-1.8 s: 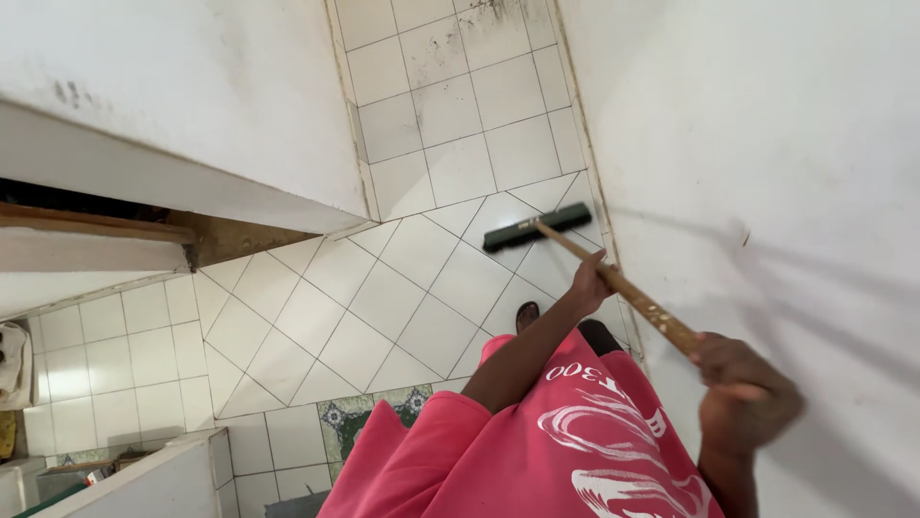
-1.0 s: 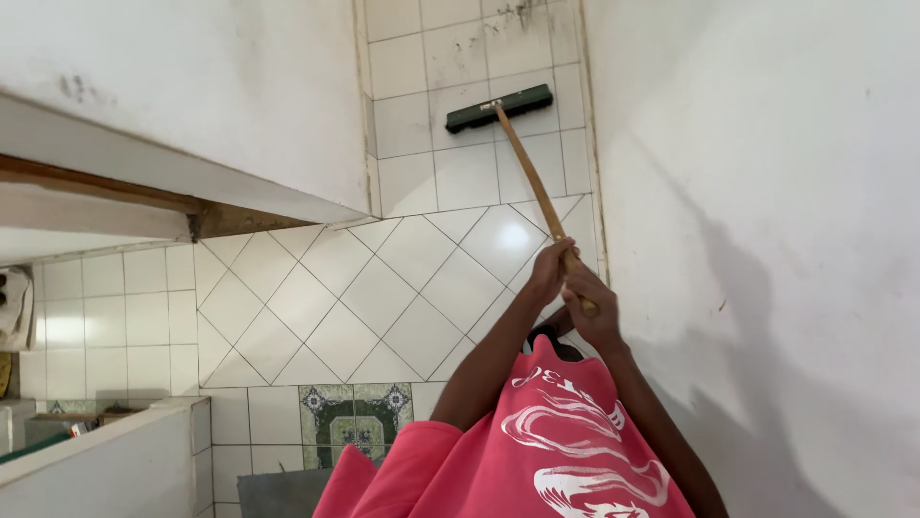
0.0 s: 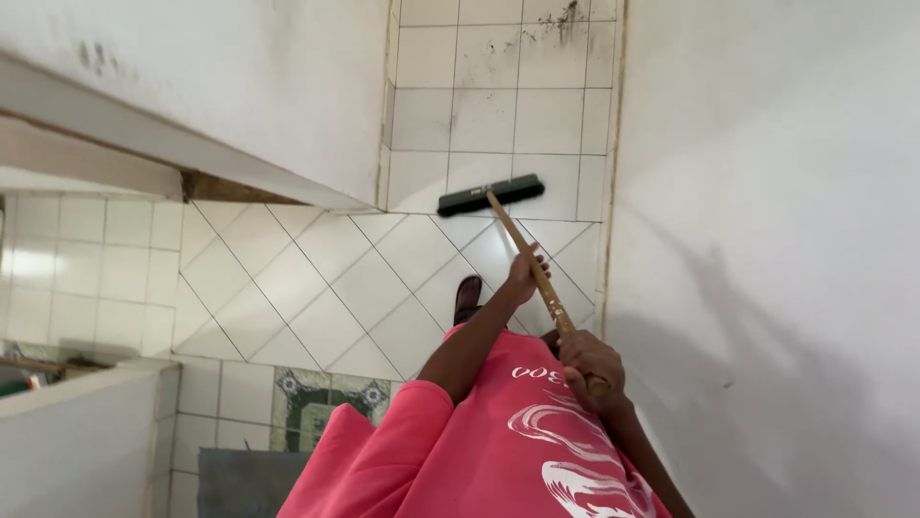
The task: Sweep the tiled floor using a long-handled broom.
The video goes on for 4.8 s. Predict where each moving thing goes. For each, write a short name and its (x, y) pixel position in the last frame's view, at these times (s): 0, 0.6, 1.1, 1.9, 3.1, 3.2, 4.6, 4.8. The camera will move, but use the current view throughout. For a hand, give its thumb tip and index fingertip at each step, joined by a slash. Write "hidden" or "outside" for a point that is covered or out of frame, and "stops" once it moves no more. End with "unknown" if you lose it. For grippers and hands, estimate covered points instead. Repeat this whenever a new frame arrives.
push broom with wooden handle and dark green head: (519, 240) (447, 129) (425, 197) (369, 166) (354, 116) (356, 90) (356, 249) (303, 362)
left hand: (537, 244)/(540, 249) (475, 170)/(474, 175) (468, 220)/(468, 225) (404, 221)/(405, 232) (396, 175)/(395, 183) (392, 162)/(392, 169) (377, 306)/(380, 314) (364, 372)/(366, 381)
right hand: (564, 369)/(573, 375) (433, 259)/(443, 262) (452, 286)/(456, 305) (333, 274)/(343, 274) (305, 197)/(314, 212) (316, 170)/(323, 178) (299, 360)/(321, 348) outside

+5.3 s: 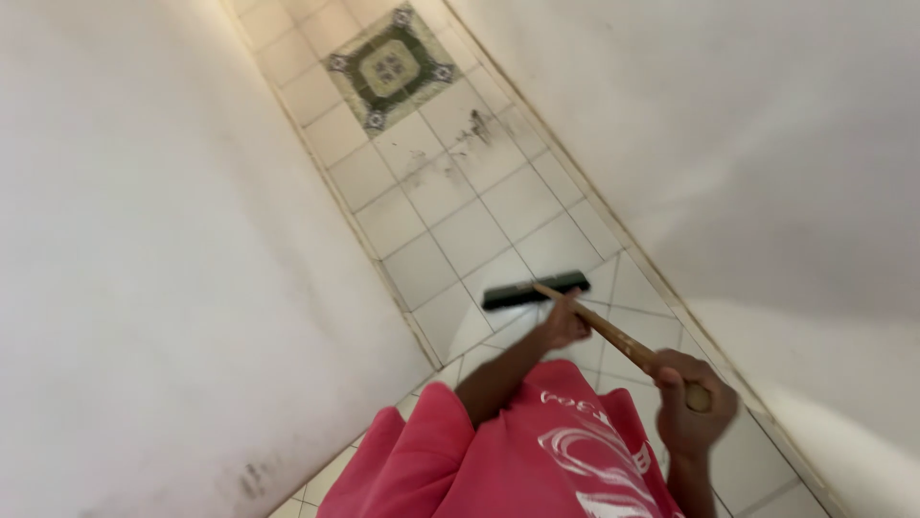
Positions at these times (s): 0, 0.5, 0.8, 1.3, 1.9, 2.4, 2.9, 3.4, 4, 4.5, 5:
push broom with wooden handle and dark green head: (586, 315) (620, 375) (650, 456) outside outside outside outside outside outside outside outside
left hand: (579, 286)/(591, 311) (633, 376)/(643, 390) (658, 431)/(666, 435) (712, 490)/(705, 489) outside outside outside outside outside outside outside
right hand: (674, 370)/(661, 368) (682, 496)/(674, 484) outside outside outside outside outside outside outside outside outside

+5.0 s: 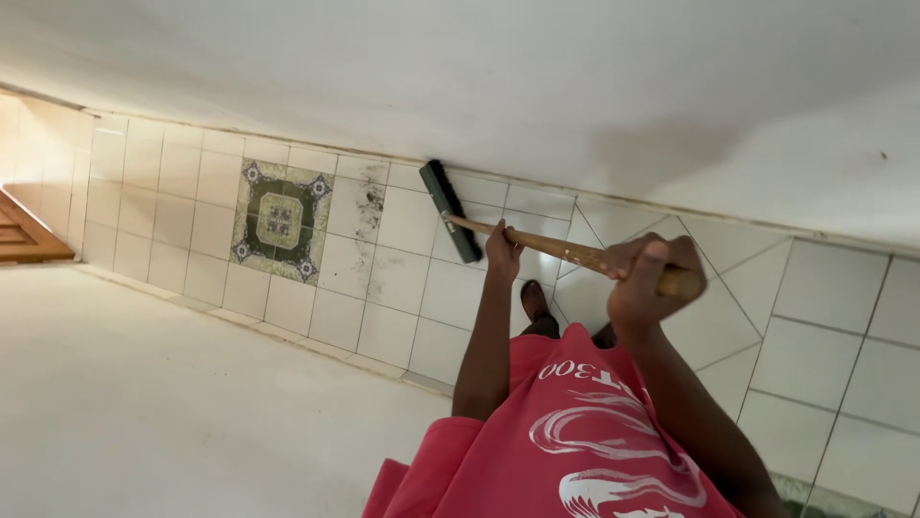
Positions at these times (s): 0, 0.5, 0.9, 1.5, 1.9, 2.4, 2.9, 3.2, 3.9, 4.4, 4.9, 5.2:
push broom with wooden handle and dark green head: (529, 240) (541, 244) (475, 223) (479, 231) (507, 231) (428, 199) (473, 189) (560, 182) (467, 200) (458, 190) (504, 203) (482, 203)
left hand: (500, 219)/(507, 224) (539, 229)/(542, 235) (477, 215)/(487, 225) (486, 218)/(494, 222) (503, 216)/(513, 226) (476, 191)/(485, 193) (499, 177)/(511, 176) (559, 184)/(569, 186) (499, 199)/(516, 193) (499, 176)/(517, 171) (541, 179)/(550, 179) (520, 184)/(530, 185)
right hand: (662, 245)/(655, 263) (780, 299)/(749, 280) (529, 235)/(540, 237) (586, 245)/(590, 223) (542, 244)/(559, 257) (525, 204)/(524, 209) (723, 45)/(692, 104) (662, 72)/(666, 109) (610, 188)/(617, 195) (632, 120)/(618, 143) (608, 150)/(621, 158) (573, 182)/(580, 191)

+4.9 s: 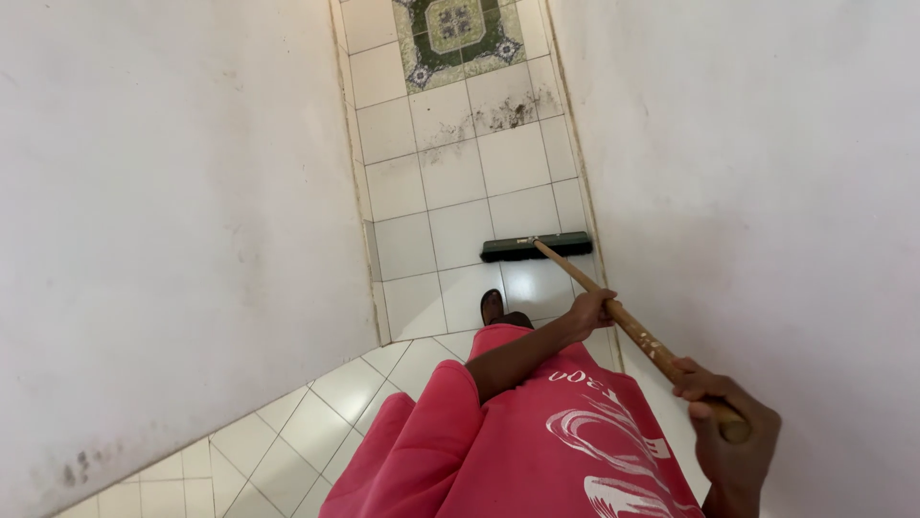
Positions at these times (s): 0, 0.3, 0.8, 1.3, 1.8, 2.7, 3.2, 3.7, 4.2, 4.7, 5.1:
push broom with wooden handle and dark green head: (582, 279) (574, 257) (563, 192) (524, 103) (537, 124) (531, 72) (544, 147) (474, 129) (436, 119) (452, 263) (405, 258)
left hand: (613, 293)/(616, 301) (600, 275)/(602, 284) (590, 226)/(593, 236) (558, 162)/(559, 169) (564, 159)/(566, 165) (559, 121)/(560, 132) (546, 162)/(548, 173) (500, 162)/(503, 174) (461, 149)/(466, 154) (468, 237)/(477, 247) (431, 237)/(439, 248)
right hand: (694, 393)/(685, 398) (645, 364)/(637, 371) (632, 285)/(626, 301) (557, 207)/(563, 213) (651, 205)/(649, 229) (562, 156)/(560, 161) (674, 141)/(656, 187) (516, 172)/(528, 196) (465, 204)/(477, 210) (458, 349)/(475, 355) (361, 307)/(387, 326)

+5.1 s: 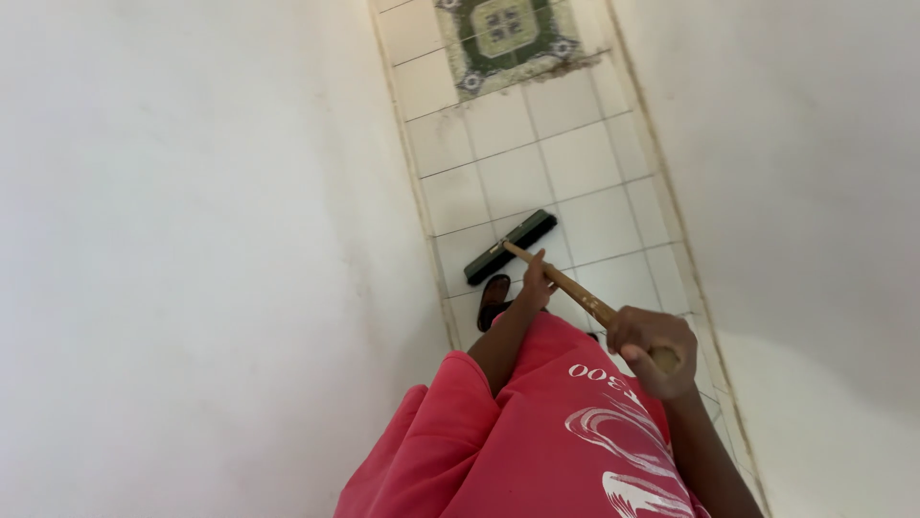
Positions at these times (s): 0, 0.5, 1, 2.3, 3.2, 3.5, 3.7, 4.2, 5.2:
push broom with wooden handle and dark green head: (556, 276) (468, 187) (448, 134) (459, 139) (469, 182) (465, 144) (456, 113) (453, 37) (546, 77)
left hand: (542, 249)/(547, 260) (494, 201)/(499, 213) (488, 173)/(493, 183) (511, 177)/(514, 188) (510, 205)/(510, 214) (507, 173)/(507, 183) (500, 148)/(502, 160) (507, 103)/(512, 113) (580, 121)/(579, 131)
right hand: (623, 347)/(638, 365) (497, 262)/(509, 279) (469, 208)/(475, 215) (491, 203)/(489, 210) (498, 262)/(508, 288) (494, 194)/(498, 224) (493, 151)/(498, 181) (488, 99)/(489, 107) (618, 96)/(616, 120)

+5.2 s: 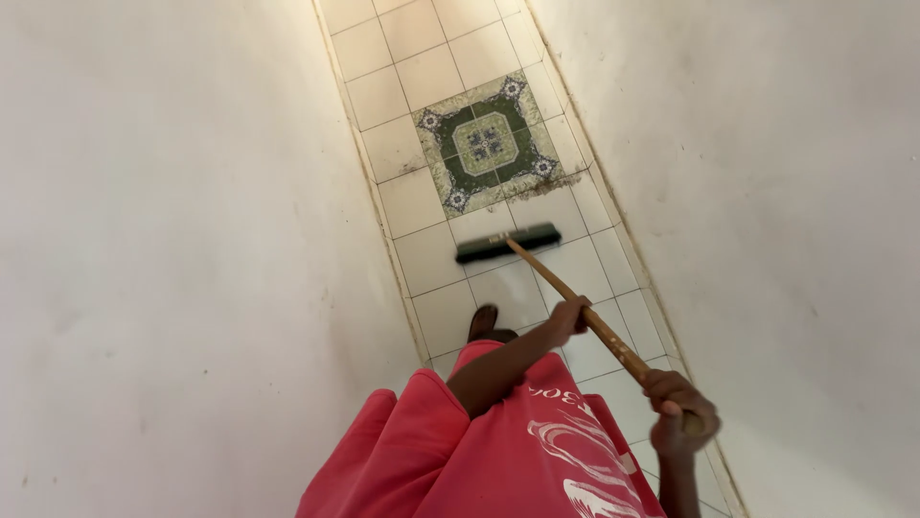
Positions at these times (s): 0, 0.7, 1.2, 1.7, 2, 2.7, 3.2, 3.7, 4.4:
push broom with wooden handle and dark green head: (561, 288) (523, 200) (586, 249) (625, 218) (614, 201) (624, 223) (641, 218) (633, 181) (585, 82)
left hand: (589, 300)/(589, 310) (544, 218)/(545, 228) (588, 258)/(592, 287) (608, 231)/(620, 256) (600, 218)/(612, 236) (616, 232)/(613, 245) (640, 231)/(637, 247) (635, 206)/(633, 216) (600, 115)/(595, 129)
right hand: (669, 404)/(661, 404) (646, 370)/(635, 372) (693, 397)/(672, 400) (706, 341)/(694, 345) (676, 318)/(668, 327) (790, 382)/(779, 385) (771, 335)/(766, 351) (781, 242)/(776, 264) (691, 111)/(687, 136)

